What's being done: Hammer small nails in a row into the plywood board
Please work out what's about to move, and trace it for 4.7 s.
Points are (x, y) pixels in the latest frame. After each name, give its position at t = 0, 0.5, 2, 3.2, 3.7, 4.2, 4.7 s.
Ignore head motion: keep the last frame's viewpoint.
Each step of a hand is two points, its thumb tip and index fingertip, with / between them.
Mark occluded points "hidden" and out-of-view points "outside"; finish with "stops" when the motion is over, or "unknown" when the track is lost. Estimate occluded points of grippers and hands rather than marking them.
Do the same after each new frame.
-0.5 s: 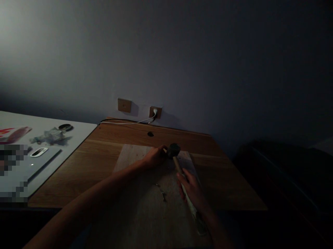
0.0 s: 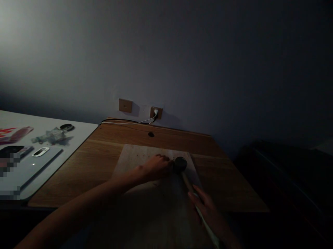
rubber mallet with pale handle: (189, 187) (192, 190) (175, 175) (182, 188) (179, 182) (177, 180) (173, 174)
small metal nail: (172, 165) (164, 154) (160, 154) hidden hidden hidden hidden
small metal nail: hidden hidden hidden (159, 159) (155, 153) stops
left hand: (167, 171)/(169, 169) (158, 157)/(164, 156) (158, 159)/(163, 152) (154, 162)/(160, 162) (151, 156)/(155, 156) stops
right hand: (188, 190)/(187, 187) (189, 194)/(189, 188) (170, 171)/(172, 178) (180, 189)/(177, 186) (174, 179)/(176, 186) (172, 177)/(174, 184) (168, 170)/(170, 178)

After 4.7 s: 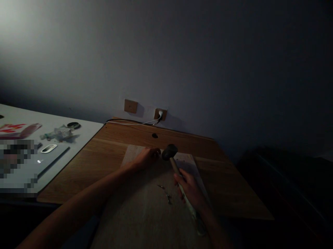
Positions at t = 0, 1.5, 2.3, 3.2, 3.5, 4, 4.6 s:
rubber mallet with pale handle: (178, 176) (187, 190) (180, 184) (169, 175) (169, 175) (186, 186) (189, 195)
small metal nail: hidden (163, 164) (154, 155) (153, 154) (153, 154) stops
left hand: (155, 157)/(159, 156) (156, 169)/(161, 170) (150, 157)/(154, 158) (151, 158)/(156, 149) (152, 158)/(156, 149) (163, 184)/(167, 182) (162, 185)/(163, 187)
right hand: (173, 172)/(175, 180) (183, 192)/(180, 187) (177, 183)/(176, 186) (164, 172)/(164, 177) (163, 172)/(163, 176) (182, 189)/(179, 184) (188, 195)/(186, 192)

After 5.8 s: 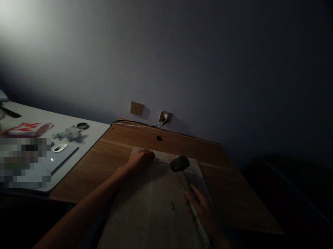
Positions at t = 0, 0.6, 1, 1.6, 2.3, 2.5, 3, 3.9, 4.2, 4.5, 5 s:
rubber mallet with pale handle: (189, 189) (166, 182) (163, 183) (188, 203) (188, 203) (183, 198) (163, 183) (154, 180) (155, 180) (171, 192) (175, 215)
left hand: (150, 159)/(153, 159) (149, 160)/(156, 149) (149, 159)/(155, 149) (170, 203)/(173, 205) (144, 156)/(148, 156) (143, 158)/(147, 158) (145, 159)/(147, 158) (146, 159)/(149, 148) (145, 160)/(150, 149) (145, 160)/(149, 151) (145, 159)/(149, 153)
right hand: (186, 189)/(183, 190) (163, 176)/(162, 178) (162, 176)/(160, 177) (187, 203)/(185, 196) (186, 204)/(185, 195) (181, 198)/(180, 192) (163, 177)/(163, 182) (154, 174)/(153, 171) (155, 174)/(153, 172) (172, 184)/(173, 175) (168, 200)/(164, 197)

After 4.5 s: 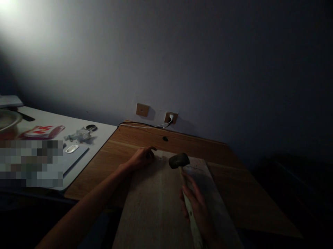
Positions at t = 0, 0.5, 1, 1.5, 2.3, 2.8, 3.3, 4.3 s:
rubber mallet with pale handle: (186, 188) (184, 203) (178, 196) stops
plywood board: (168, 205) (168, 205) (176, 207) (202, 207) (253, 202) (238, 205) (189, 201) (182, 186)
left hand: (152, 160)/(157, 151) (153, 159)/(156, 153) (146, 149)/(146, 150) (161, 155)/(165, 151) (201, 163)/(201, 155) (185, 158)/(186, 153) (146, 140)/(145, 141) (150, 157)/(154, 153)
right hand: (182, 183)/(182, 175) (179, 199)/(174, 197) (195, 227)/(191, 206) (218, 223)/(213, 208) unknown

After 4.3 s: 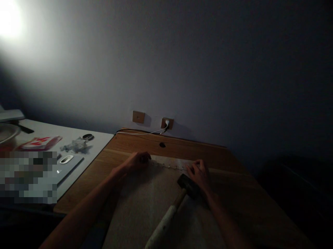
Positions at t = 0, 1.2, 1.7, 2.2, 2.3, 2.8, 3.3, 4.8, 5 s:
left hand: (145, 164)/(149, 160) (151, 163)/(152, 162) (152, 158)/(151, 158) unknown
right hand: (187, 165)/(190, 170) (181, 166)/(181, 167) (183, 159)/(184, 161) (178, 161)/(181, 165) (175, 166)/(177, 168) (189, 148)/(187, 155) (170, 165)/(170, 166) (158, 162)/(152, 163) (163, 159)/(157, 156)

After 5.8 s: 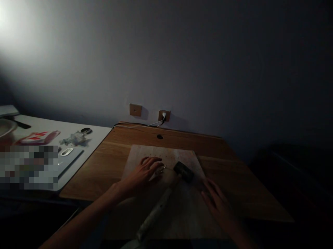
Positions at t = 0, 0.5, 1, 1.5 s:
plywood board: (162, 192) (141, 179) (129, 175) (132, 178)
left hand: (160, 178)/(165, 168) (106, 182)/(108, 176) (86, 178)/(85, 173) (93, 180)/(94, 174)
right hand: (204, 191)/(200, 180) (171, 187)/(172, 178) (154, 184)/(158, 172) (165, 186)/(165, 175)

